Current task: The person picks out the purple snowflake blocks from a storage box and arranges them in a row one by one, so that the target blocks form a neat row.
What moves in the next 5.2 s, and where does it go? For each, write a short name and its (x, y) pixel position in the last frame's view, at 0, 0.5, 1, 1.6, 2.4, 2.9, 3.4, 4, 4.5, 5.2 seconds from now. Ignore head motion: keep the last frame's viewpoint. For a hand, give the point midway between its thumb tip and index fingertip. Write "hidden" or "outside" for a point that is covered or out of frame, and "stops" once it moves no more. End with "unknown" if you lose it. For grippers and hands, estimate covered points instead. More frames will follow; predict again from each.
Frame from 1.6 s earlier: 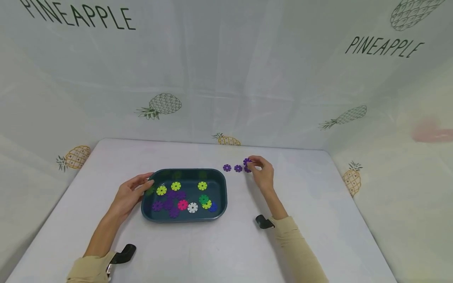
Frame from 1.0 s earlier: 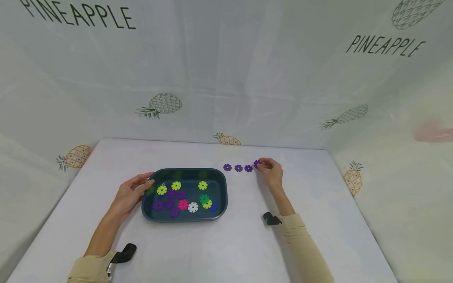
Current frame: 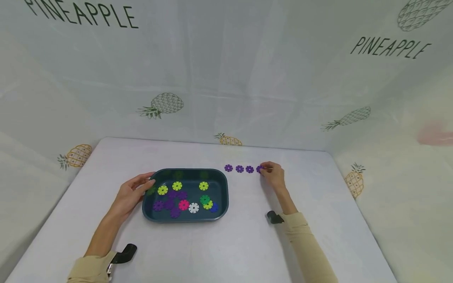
right hand: (263, 169) (263, 169) (261, 166) (245, 163) (218, 166) (199, 173) (188, 183) (180, 193) (179, 198) (183, 189)

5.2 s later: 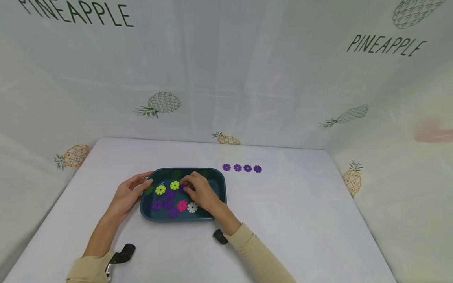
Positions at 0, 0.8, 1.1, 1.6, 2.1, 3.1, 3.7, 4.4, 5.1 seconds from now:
purple snowflake block: (183, 188) (189, 173) (196, 169) (210, 164) (225, 161) (255, 161) (265, 165) (267, 169) hidden
right hand: (181, 189) (191, 173) (197, 170) (214, 164) (228, 161) (260, 162) (269, 166) (273, 170) (267, 166)

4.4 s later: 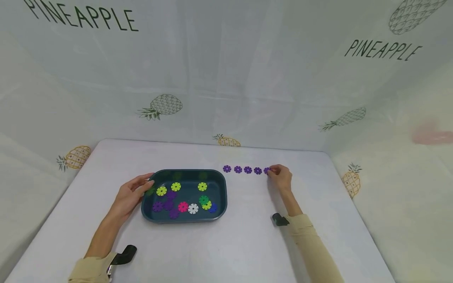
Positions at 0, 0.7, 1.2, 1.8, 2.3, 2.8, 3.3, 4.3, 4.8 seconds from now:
right hand: (273, 171) (267, 168) (254, 165) (235, 163) (215, 167) (198, 173) (180, 185) (169, 201) (169, 201)

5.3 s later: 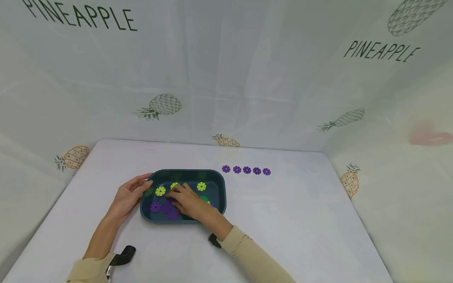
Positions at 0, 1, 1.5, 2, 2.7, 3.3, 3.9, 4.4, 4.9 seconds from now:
purple snowflake block: (170, 199) (176, 197) (179, 191) (185, 185) (192, 175) (219, 164) (247, 161) (262, 160) (271, 163)
right hand: (167, 202) (171, 201) (176, 193) (180, 187) (192, 175) (221, 163) (251, 160) (267, 161) (276, 163)

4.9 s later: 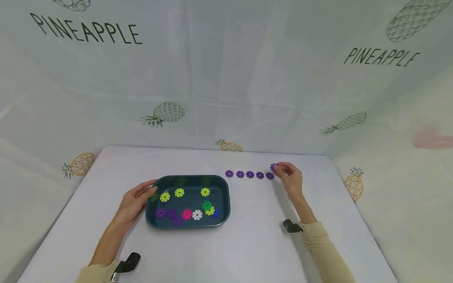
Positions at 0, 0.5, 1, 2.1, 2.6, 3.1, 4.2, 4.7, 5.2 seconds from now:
purple snowflake block: (273, 167) (278, 172) (279, 176) hidden (280, 176) stops
right hand: (278, 167) (284, 172) (284, 175) (268, 170) (251, 172) (233, 175) (192, 192) (179, 204) (174, 219)

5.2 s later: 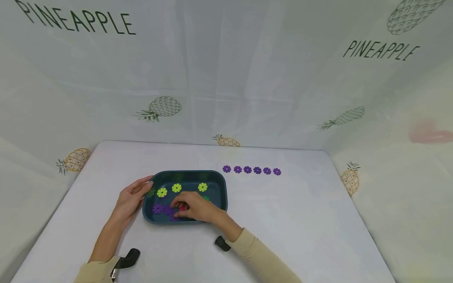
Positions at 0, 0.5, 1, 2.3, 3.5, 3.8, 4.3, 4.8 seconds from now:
purple snowflake block: (174, 216) (175, 214) (181, 207) (213, 178) (256, 165) (267, 164) (280, 168) (286, 172)
right hand: (171, 215) (172, 219) (178, 211) (214, 180) (260, 166) (271, 165) (286, 168) (292, 172)

